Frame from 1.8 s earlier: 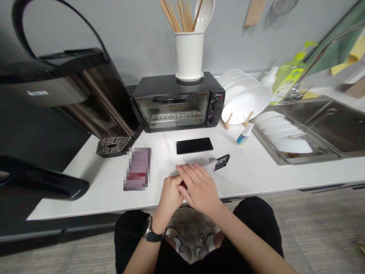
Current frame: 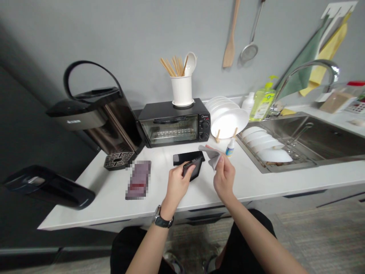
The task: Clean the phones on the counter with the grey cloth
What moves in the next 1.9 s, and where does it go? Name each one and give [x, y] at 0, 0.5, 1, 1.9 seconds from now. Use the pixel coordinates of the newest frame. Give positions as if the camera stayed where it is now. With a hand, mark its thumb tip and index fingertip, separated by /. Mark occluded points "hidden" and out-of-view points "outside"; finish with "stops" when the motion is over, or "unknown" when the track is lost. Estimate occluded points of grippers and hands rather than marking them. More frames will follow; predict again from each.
black translucent phone case: [194, 167] [191, 178] [194, 175] [193, 177]
grey cloth: [212, 155] [184, 174] [183, 168] [178, 165]
right hand: [218, 158]/[206, 152] [183, 170]/[174, 163] [190, 165]/[177, 158] [186, 165]/[173, 164]

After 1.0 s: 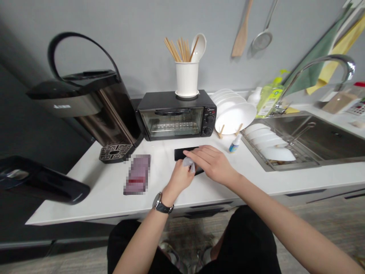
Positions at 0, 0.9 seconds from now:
left hand: [192, 165]/[196, 169] [192, 162]/[198, 159]
right hand: [197, 160]/[183, 153] [192, 161]/[178, 159]

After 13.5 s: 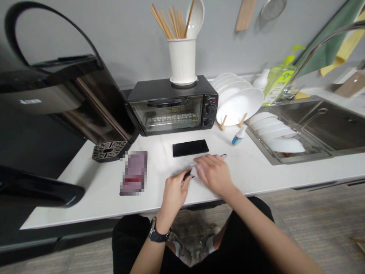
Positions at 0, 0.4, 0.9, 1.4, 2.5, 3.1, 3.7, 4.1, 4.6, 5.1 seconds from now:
black translucent phone case: [197, 170] [207, 166] [211, 161] [196, 170] [198, 167] [198, 170] [198, 172] hidden hidden hidden
grey cloth: [196, 170] [201, 169] [183, 175] [203, 160] [210, 159] [216, 151] [193, 162] [179, 166] [189, 167] [198, 167]
left hand: [188, 177]/[192, 176] [183, 178]/[188, 182] [186, 177]/[190, 180] [189, 173]/[192, 174] [190, 169]/[191, 169] [194, 165]/[200, 167] [192, 163]/[197, 171] [193, 165]/[198, 167] unknown
right hand: [197, 165]/[196, 163] [175, 178]/[171, 171] [186, 169]/[184, 167] [201, 158]/[199, 162] [214, 155]/[203, 153] [182, 166]/[177, 156] [192, 148]/[195, 155] [180, 160]/[182, 161] [180, 162]/[182, 161] [199, 165]/[192, 167]

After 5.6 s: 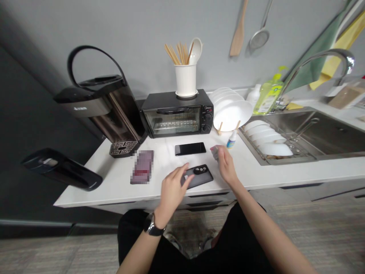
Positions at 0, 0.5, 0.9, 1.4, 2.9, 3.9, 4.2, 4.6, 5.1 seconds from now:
black translucent phone case: [197, 176] [188, 176] [188, 175] [191, 173] [185, 174] [189, 173] [196, 170] [199, 171] [201, 173]
grey cloth: [216, 152] [194, 166] [200, 167] [179, 175] [201, 174] [192, 169] [184, 173] [190, 176] [211, 173]
left hand: [192, 178]/[190, 165] [183, 187]/[178, 162] [186, 188]/[177, 161] [177, 186]/[172, 161] [186, 187]/[172, 159] [183, 185]/[173, 160] [181, 185]/[174, 160] [182, 186]/[175, 160] [181, 184]/[183, 171]
right hand: [219, 152]/[212, 151] [185, 186]/[182, 172] [200, 188]/[194, 174] [176, 196]/[172, 174] [198, 189]/[199, 169] [184, 188]/[186, 169] [179, 195]/[183, 172] [185, 200]/[190, 174] [213, 185]/[208, 172]

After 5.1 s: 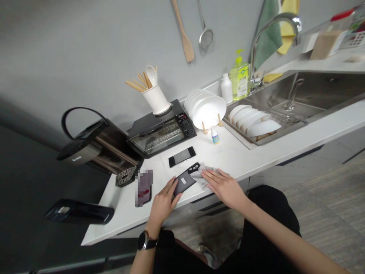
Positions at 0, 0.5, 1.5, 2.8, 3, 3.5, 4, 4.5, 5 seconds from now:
black translucent phone case: [188, 179] [187, 160] stops
grey cloth: [202, 174] [217, 165] [192, 168] [192, 176] [181, 186] [189, 174] [201, 171] [191, 185] [183, 189]
dark grey smartphone: [182, 157] [182, 156] [193, 181] [192, 184] [194, 180] [194, 183] [194, 182] [195, 181] [197, 182]
left hand: [179, 193]/[178, 180] [174, 165]/[175, 162] [179, 179]/[184, 177] [186, 194]/[174, 172] [180, 192]/[174, 173] [186, 193]/[174, 172] [191, 196]/[171, 171] [189, 195]/[171, 171] [185, 193]/[171, 172]
right hand: [207, 185]/[200, 175] [221, 170]/[220, 174] [195, 169]/[192, 165] [187, 185]/[185, 177] [176, 205]/[173, 193] [185, 192]/[186, 176] [204, 187]/[200, 170] [197, 202]/[190, 185] [177, 214]/[176, 195]

